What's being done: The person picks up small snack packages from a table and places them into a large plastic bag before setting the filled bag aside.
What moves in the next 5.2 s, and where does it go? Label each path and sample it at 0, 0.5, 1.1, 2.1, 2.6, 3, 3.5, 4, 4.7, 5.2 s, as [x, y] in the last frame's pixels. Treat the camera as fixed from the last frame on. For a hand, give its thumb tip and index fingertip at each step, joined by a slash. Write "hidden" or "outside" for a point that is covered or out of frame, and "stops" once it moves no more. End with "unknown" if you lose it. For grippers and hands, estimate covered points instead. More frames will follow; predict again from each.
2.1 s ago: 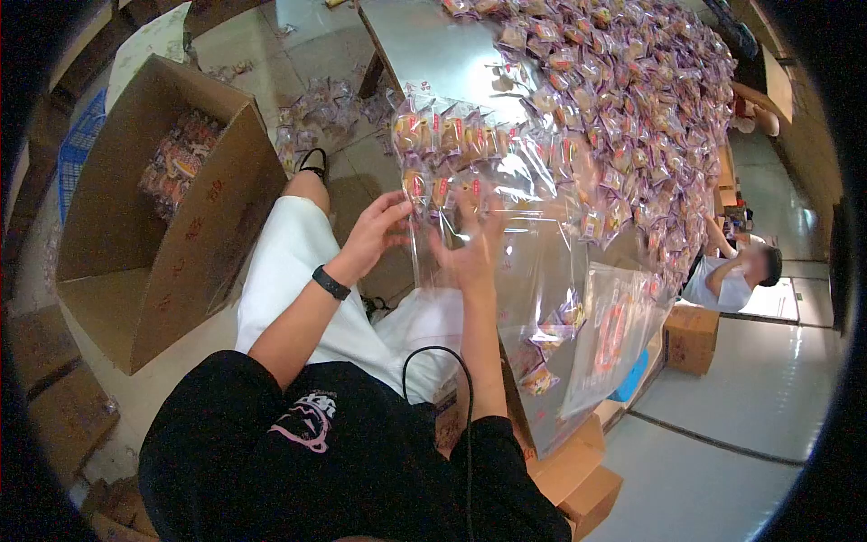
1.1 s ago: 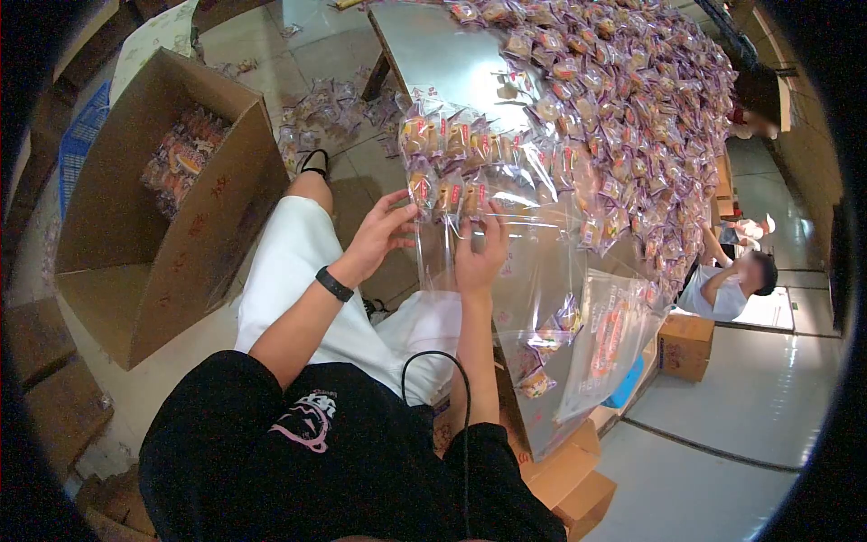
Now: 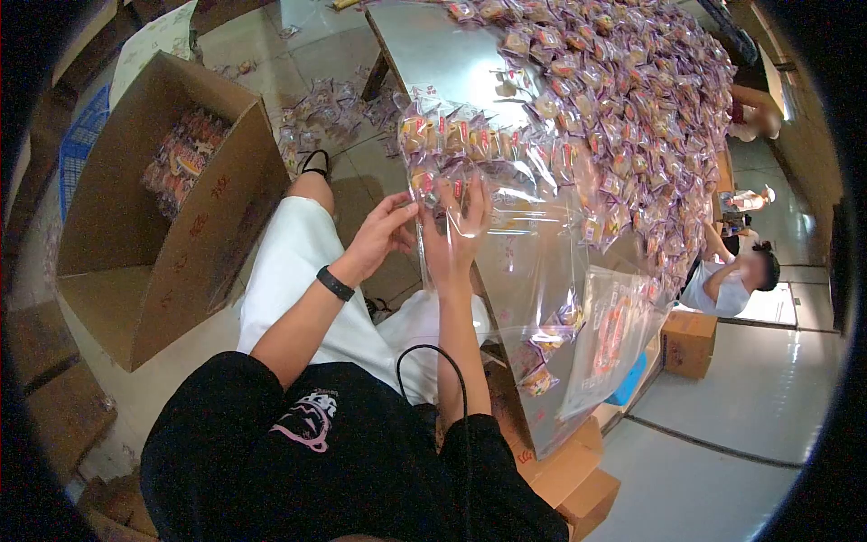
large clear plastic bag: [499, 221] [496, 218] [496, 216] [496, 214] [495, 215] [485, 210] stops
left hand: [413, 207]/[414, 199] [410, 204]/[413, 198] [407, 202]/[412, 198] [404, 201]/[412, 199] [400, 202]/[412, 200] [376, 198]/[368, 181] [345, 212]/[332, 170] [352, 192]/[336, 168] [353, 184]/[340, 170] [361, 190]/[342, 175]
right hand: [421, 212]/[444, 179] [456, 218]/[473, 188] [465, 213]/[488, 198] [467, 218]/[492, 200] [461, 226]/[501, 200] [505, 292]/[509, 286] [599, 273]/[617, 267] [589, 193]/[625, 207] [601, 191]/[622, 199] [620, 171]/[642, 177]

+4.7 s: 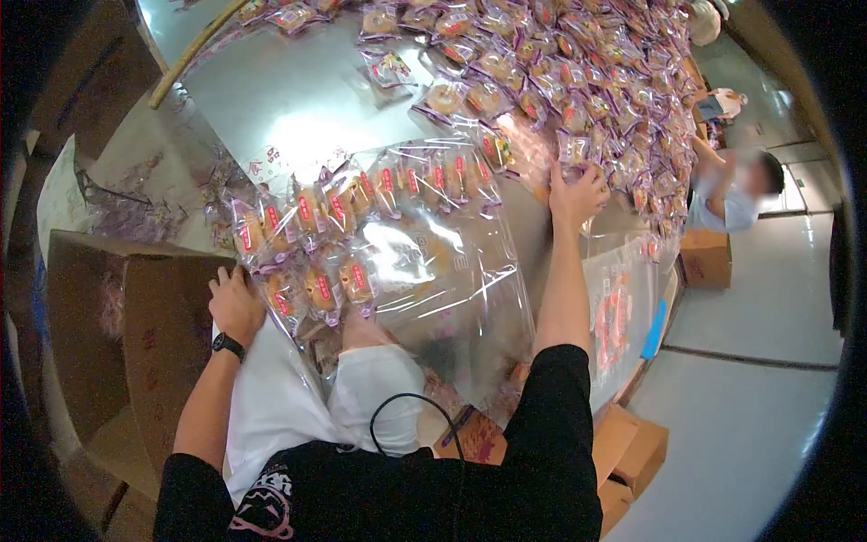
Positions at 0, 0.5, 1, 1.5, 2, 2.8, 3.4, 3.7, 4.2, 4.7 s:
handful of purple snack packets: hidden hidden hidden hidden hidden hidden [560, 100] [556, 95] [557, 102] [578, 130]
left hand: [256, 284]/[239, 273] [265, 287]/[243, 277] [270, 290]/[248, 276] [271, 288]/[246, 275] [272, 284]/[252, 273] [263, 279]/[246, 270] [267, 283]/[247, 270] [264, 278]/[246, 266] [277, 279]/[253, 269] [270, 280]/[263, 269]
right hand: [555, 165]/[587, 165] [572, 137]/[605, 135] [510, 109]/[530, 76] [508, 97]/[539, 66] [516, 96]/[541, 63] [542, 98]/[565, 95] [536, 99]/[570, 102] [535, 98]/[564, 96] [539, 103]/[567, 109] [564, 132]/[571, 128]

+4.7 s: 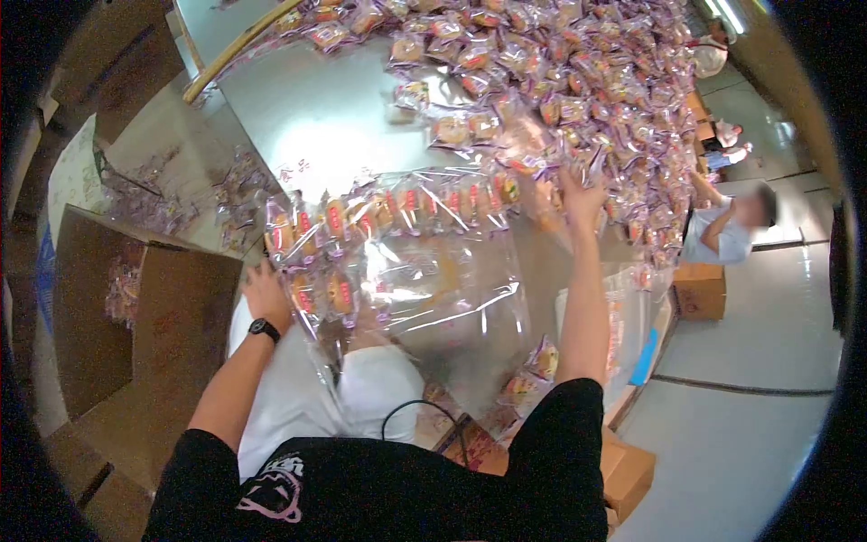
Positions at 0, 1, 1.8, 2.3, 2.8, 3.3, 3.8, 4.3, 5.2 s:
large clear plastic bag: [406, 280] [406, 280] [412, 287] [400, 287] [411, 269] [420, 257] [420, 233] [411, 241] [411, 241]
handful of purple snack packets: [580, 165] [542, 383] [448, 428] [441, 365] [459, 311] [452, 290] [463, 269] [455, 305] [457, 313]
left hand: [283, 283]/[277, 273] [278, 302]/[264, 287] [371, 403]/[380, 397] [374, 415]/[382, 411] [430, 442]/[429, 409] [409, 362]/[405, 330] [414, 338]/[425, 306] [409, 306]/[403, 273] [413, 306]/[414, 277]
right hand: [567, 167]/[574, 163] [533, 406]/[522, 367] [436, 442]/[444, 420] [427, 382]/[434, 357] [443, 321]/[462, 293] [438, 291]/[466, 269] [460, 284]/[475, 263] [425, 310]/[453, 288] [441, 315]/[463, 295]

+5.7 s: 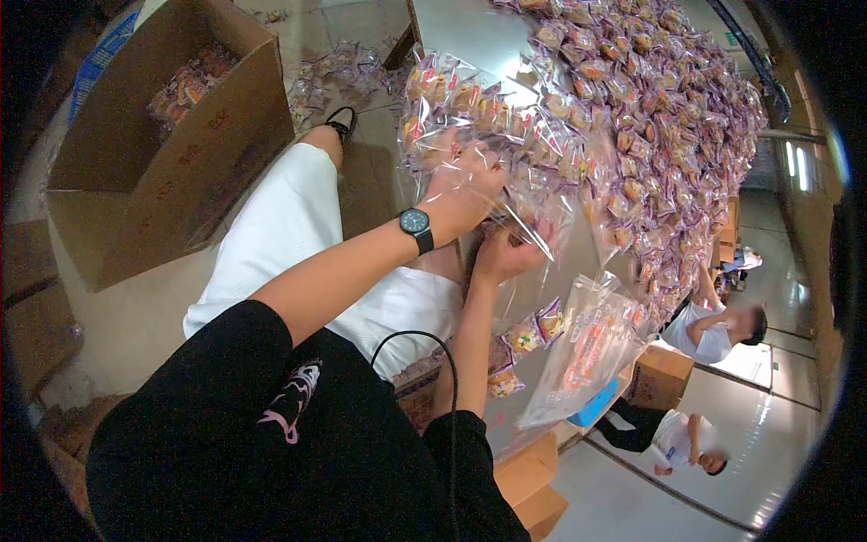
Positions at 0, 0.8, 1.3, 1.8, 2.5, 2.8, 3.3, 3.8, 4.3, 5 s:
handful of purple snack packets: [523, 220] [521, 217] [522, 205] [515, 192] [517, 190] [515, 182] [518, 178] [512, 201] stops
left hand: [487, 191]/[498, 175] [488, 185]/[495, 160] [480, 186]/[492, 159] [474, 181]/[488, 154] [461, 175]/[487, 153] [465, 170]/[489, 147] [487, 192]/[499, 145] [461, 222]/[463, 173] [455, 205]/[443, 160] [441, 176]/[422, 142]
right hand: [516, 214]/[538, 214] [504, 209]/[529, 209] [510, 206]/[533, 205] [498, 196]/[529, 163] [495, 203]/[517, 185] [490, 194]/[517, 171] [483, 174]/[521, 165] [485, 207]/[522, 203] stops

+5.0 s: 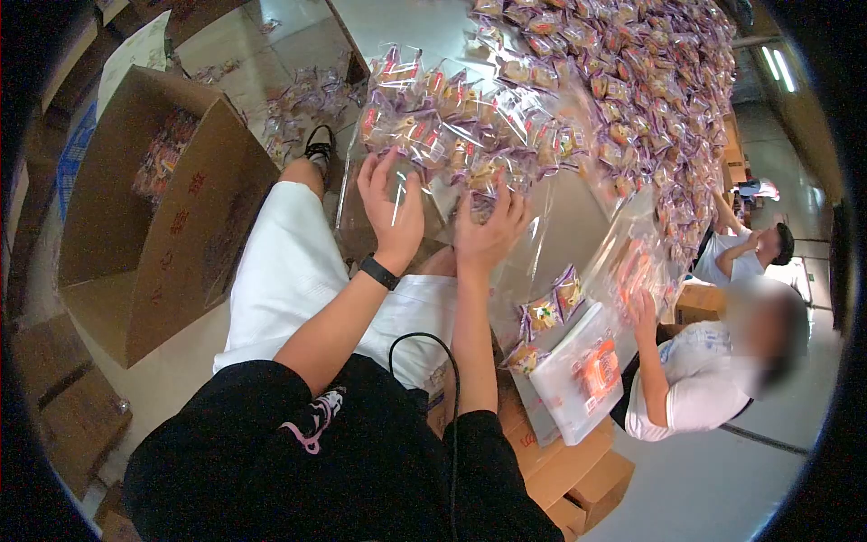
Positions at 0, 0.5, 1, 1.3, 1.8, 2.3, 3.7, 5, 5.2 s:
left hand: [410, 177]/[382, 149] [406, 158]/[359, 131] [426, 197]/[416, 165] [433, 173]/[433, 135] [419, 157]/[415, 129] [428, 168]/[434, 133] [414, 146]/[425, 116] [423, 153]/[362, 123] [419, 152]/[363, 119]
right hand: [468, 197]/[504, 175] [467, 194]/[504, 174] [468, 194]/[501, 174] [471, 191]/[503, 164] [479, 181]/[503, 156] stops

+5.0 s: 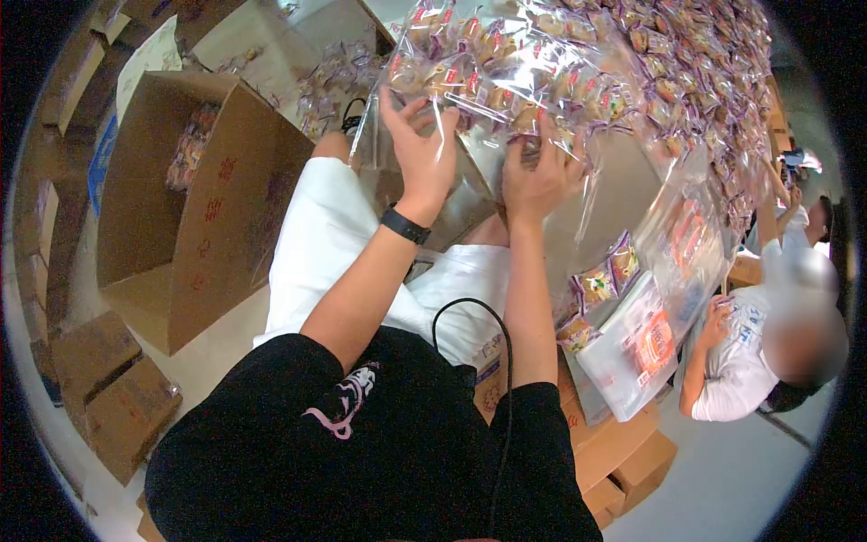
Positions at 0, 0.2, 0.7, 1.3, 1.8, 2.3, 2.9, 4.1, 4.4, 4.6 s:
large clear plastic bag: [481, 111] [483, 109] [498, 103] [490, 97] stops
handful of purple snack packets: [540, 131] [541, 130] [549, 139] [545, 145] [546, 148] [545, 146] [552, 138] stops
left hand: [456, 114]/[387, 89] [452, 113]/[388, 84] [474, 153]/[480, 111] [518, 137]/[529, 110] [519, 136]/[519, 111] [516, 132]/[515, 109] [538, 140]/[538, 118] [532, 143]/[547, 117] [533, 135]/[544, 107] [534, 136]/[546, 107]
right hand: [521, 142]/[542, 116] [522, 141]/[540, 116] [529, 144]/[557, 123] [543, 146]/[568, 138] [551, 155]/[582, 152] [544, 146]/[570, 135] [543, 149]/[578, 136] [551, 143]/[590, 146] [553, 150]/[591, 154] [554, 152]/[587, 149]

